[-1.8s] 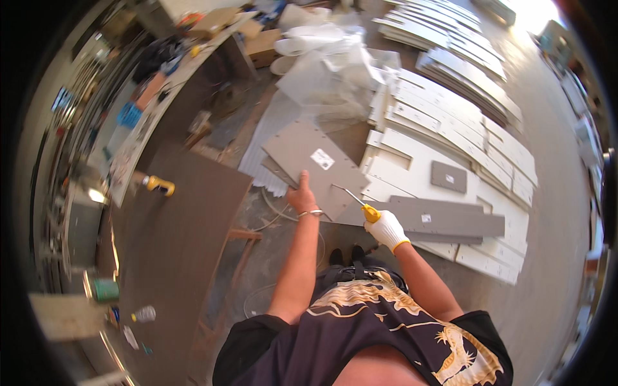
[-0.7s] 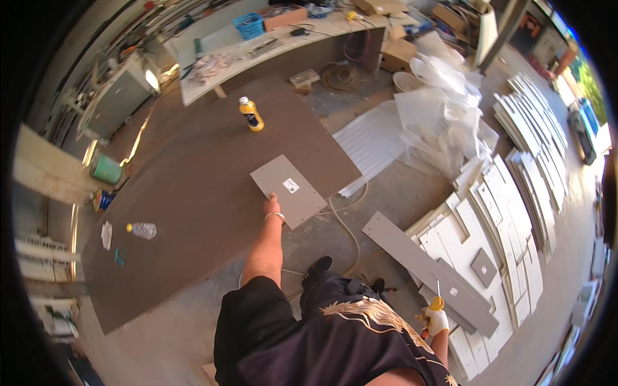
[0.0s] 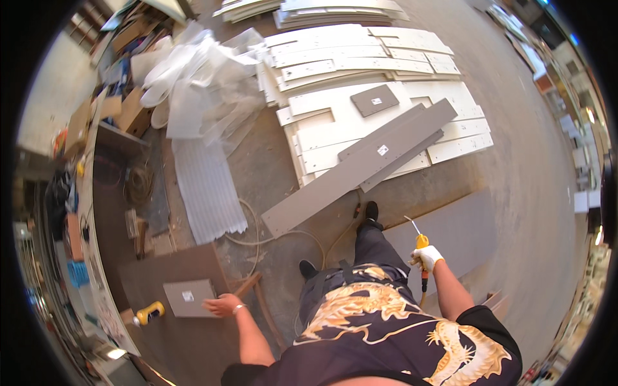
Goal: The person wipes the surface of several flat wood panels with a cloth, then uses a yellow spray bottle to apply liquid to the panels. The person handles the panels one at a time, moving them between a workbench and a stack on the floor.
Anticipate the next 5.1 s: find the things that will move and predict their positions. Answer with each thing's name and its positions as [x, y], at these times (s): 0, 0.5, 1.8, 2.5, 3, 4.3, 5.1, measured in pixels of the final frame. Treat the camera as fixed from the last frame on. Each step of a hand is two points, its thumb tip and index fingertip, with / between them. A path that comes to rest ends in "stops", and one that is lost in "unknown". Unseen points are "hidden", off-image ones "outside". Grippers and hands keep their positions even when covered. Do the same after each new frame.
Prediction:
yellow air blow gun: [422, 243] [424, 200] [396, 187] [382, 202] [349, 224] [421, 214] [413, 199]
small gray panel: [375, 100] [375, 100] [339, 118] [283, 193] [215, 269] [193, 302] [193, 302]
left hand: [219, 298]/[206, 300] [343, 162]/[335, 151] [329, 128]/[322, 135] [291, 211]/[288, 210] [227, 279]/[225, 276] [331, 195]/[316, 183] [341, 198]/[319, 189]
right hand: [413, 255]/[413, 256] [418, 205]/[416, 207] [391, 190]/[393, 194] [377, 210]/[381, 212] [350, 238]/[350, 238] [416, 220]/[419, 224] [408, 206]/[409, 210]

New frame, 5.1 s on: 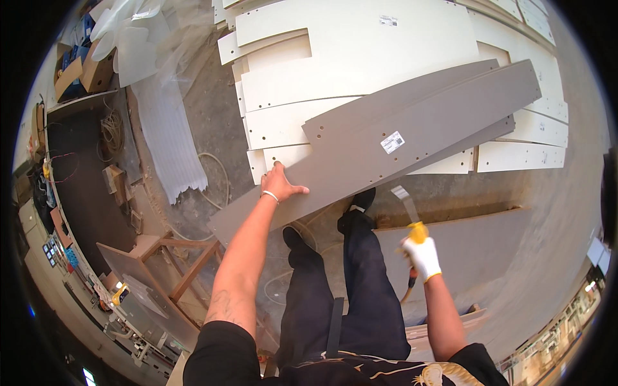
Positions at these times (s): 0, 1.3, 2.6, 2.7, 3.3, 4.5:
yellow air blow gun: [417, 233] [473, 230] [384, 225] [380, 224] [205, 280] [217, 353]
long narrow gray panel: [386, 141] [390, 158] [277, 320] [275, 321] [254, 302] [224, 341]
left hand: [307, 191]/[281, 165] [329, 218]/[300, 202] [264, 348]/[253, 331] [262, 348]/[251, 332] [232, 364]/[226, 349] [212, 347]/[219, 345]
right hand: [403, 243]/[404, 246] [460, 225]/[459, 229] [368, 214]/[367, 225] [361, 214]/[361, 226] [188, 277]/[196, 253] [220, 357]/[215, 349]

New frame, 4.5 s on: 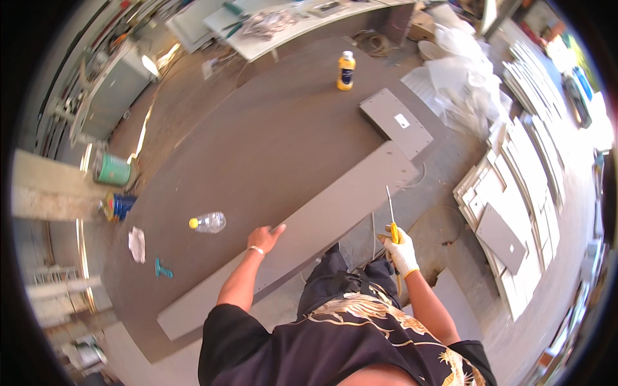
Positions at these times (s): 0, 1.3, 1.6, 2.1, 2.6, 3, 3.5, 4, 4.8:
yellow air blow gun: [395, 234] [412, 239] [410, 248] [411, 247] [406, 254] [423, 224] [421, 210] [350, 255] [327, 246]
long narrow gray panel: [296, 237] [300, 231] [294, 236] [292, 217] [286, 223] [286, 239] [277, 251] [272, 267] [290, 271]
left hand: [285, 226]/[270, 234] [305, 253]/[294, 217] [298, 261]/[290, 231] [268, 230]/[261, 219] [270, 232]/[264, 224] [281, 260]/[280, 239] [288, 265]/[288, 243] [270, 276]/[258, 263] [293, 279]/[281, 264]
right hand: [387, 242]/[387, 231] [408, 246]/[405, 254] [403, 258]/[400, 266] [407, 256]/[404, 262] [407, 260]/[406, 267] [416, 234]/[415, 244] [418, 223]/[419, 229] [354, 260]/[360, 261] [327, 247]/[339, 249]

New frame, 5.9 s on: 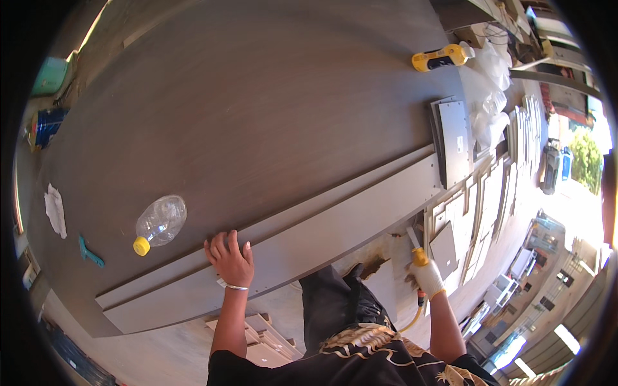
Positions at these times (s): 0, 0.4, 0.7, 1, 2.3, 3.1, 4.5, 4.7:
yellow air blow gun: [420, 258] [413, 257] [424, 249] [404, 246] [404, 295] [427, 283] [416, 286] [418, 285]
long narrow gray panel: [285, 256] [288, 226] [294, 212] [297, 205] hidden hidden hidden hidden
wide gray panel: [444, 251] [444, 251] [444, 251] [444, 251] [444, 251] [452, 256] [462, 250] [462, 252]
left hand: [248, 243]/[233, 232] [234, 230]/[227, 225] [281, 218]/[272, 196] [306, 204]/[293, 175] [417, 228]/[411, 225] [436, 232]/[435, 236] [462, 232]/[463, 228] [458, 233]/[461, 229]
right hand: [410, 270]/[408, 272] [410, 263]/[408, 269] [412, 257]/[409, 261] [402, 260]/[398, 260] [406, 293]/[402, 295] [429, 281]/[424, 283] [419, 285]/[413, 287] [420, 284]/[416, 287]

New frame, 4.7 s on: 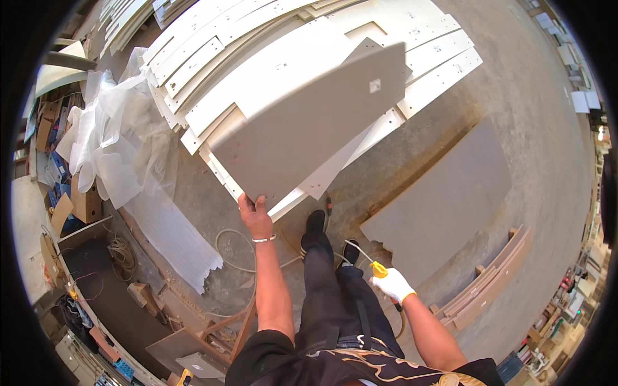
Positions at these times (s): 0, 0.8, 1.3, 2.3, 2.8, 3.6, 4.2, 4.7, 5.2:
yellow air blow gun: [379, 270] [367, 267] [367, 266] [371, 260] [369, 263] [412, 189] [413, 220] [412, 202] [345, 240]
wide gray panel: [309, 125] [345, 148] [337, 170] [323, 113] [342, 131] [345, 93] [290, 74] [264, 95] [257, 110]
left hand: [262, 195]/[253, 189] [274, 201]/[270, 192] [290, 174]/[286, 173] [238, 202]/[220, 189] [250, 220]/[248, 209] [328, 118]/[320, 111] [285, 146]/[276, 139] [275, 160]/[270, 148] [273, 148]/[267, 143]
right hand: [371, 280]/[377, 285] [359, 277]/[365, 283] [360, 274]/[364, 280] [364, 269]/[366, 274] [363, 272]/[365, 278] [403, 196]/[402, 204] [401, 231]/[400, 225] [402, 220]/[407, 212] [354, 252]/[362, 247]

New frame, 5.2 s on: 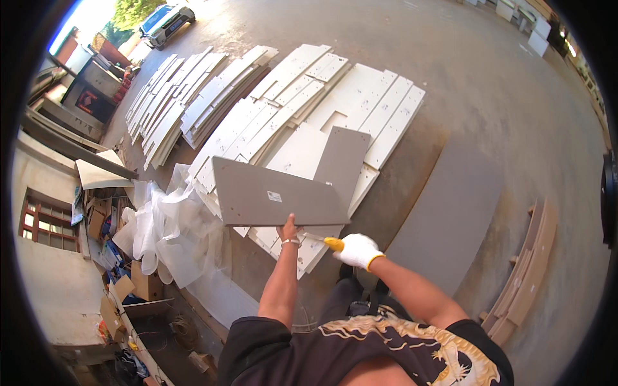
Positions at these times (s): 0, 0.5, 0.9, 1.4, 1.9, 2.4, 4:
yellow air blow gun: [334, 244] [382, 263] [396, 295] [408, 304] [368, 366] [379, 369] [420, 288]
wide gray panel: [278, 196] [311, 233] [312, 287] [311, 362] outside outside hidden
left hand: [291, 213]/[288, 213] [291, 249]/[295, 244] [308, 301]/[308, 295] [334, 361]/[330, 355] outside outside [336, 255]/[338, 256]
right hand: [340, 249]/[348, 248] [390, 265]/[395, 264] [401, 296]/[406, 290] [413, 310]/[413, 309] [380, 368]/[380, 365] [391, 372]/[392, 370] [414, 294]/[420, 297]

